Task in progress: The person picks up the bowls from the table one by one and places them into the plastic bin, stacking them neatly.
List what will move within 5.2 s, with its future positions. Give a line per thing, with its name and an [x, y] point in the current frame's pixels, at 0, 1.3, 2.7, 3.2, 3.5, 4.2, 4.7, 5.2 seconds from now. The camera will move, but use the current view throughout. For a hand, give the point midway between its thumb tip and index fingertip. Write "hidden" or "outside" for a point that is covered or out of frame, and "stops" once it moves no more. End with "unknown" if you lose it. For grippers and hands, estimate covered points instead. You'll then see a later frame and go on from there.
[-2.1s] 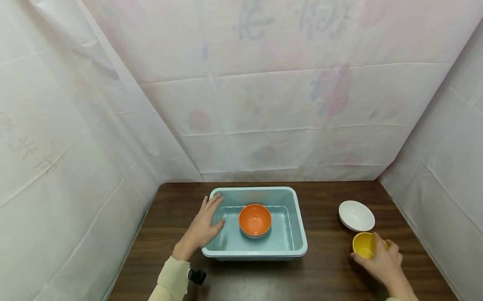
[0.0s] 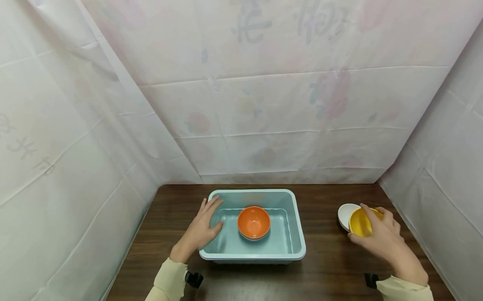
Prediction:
yellow bowl: [366, 224] [326, 206] [294, 194] [284, 194] [278, 195] [270, 199] [265, 200] [260, 205]
right hand: [351, 218] [310, 204] [277, 195] [268, 196] [263, 197] [253, 201] [250, 203] [245, 209]

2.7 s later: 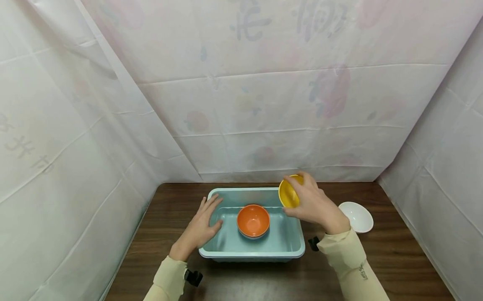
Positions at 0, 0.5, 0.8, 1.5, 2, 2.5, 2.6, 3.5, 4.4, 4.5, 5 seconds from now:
yellow bowl: [293, 192] [283, 192] [278, 194] [269, 197] [265, 198] [259, 203] [259, 204] [252, 213] stops
right hand: [277, 193] [267, 194] [262, 196] [253, 200] [249, 202] [244, 208] [244, 209] [238, 219] stops

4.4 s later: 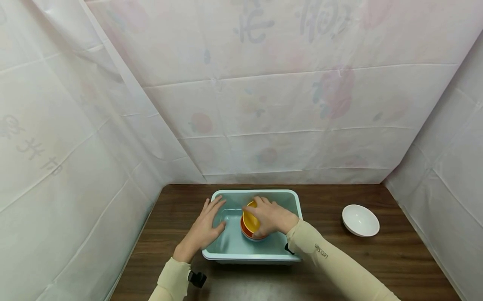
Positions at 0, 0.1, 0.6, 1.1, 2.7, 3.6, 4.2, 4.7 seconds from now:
right hand: [240, 224] [240, 224] [240, 224] [240, 225] [240, 229] [240, 228] [241, 220] [242, 213]

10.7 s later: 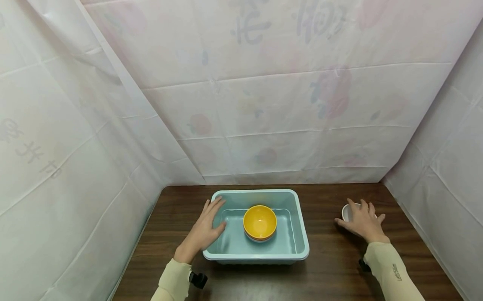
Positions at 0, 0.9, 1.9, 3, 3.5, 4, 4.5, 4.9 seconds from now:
white bowl: [359, 218] [357, 217] [353, 216] [341, 203] [335, 198] [328, 194] [323, 191] [318, 189]
right hand: [337, 210] [338, 213] [334, 212] [321, 199] [316, 195] [309, 191] [304, 189] [299, 187]

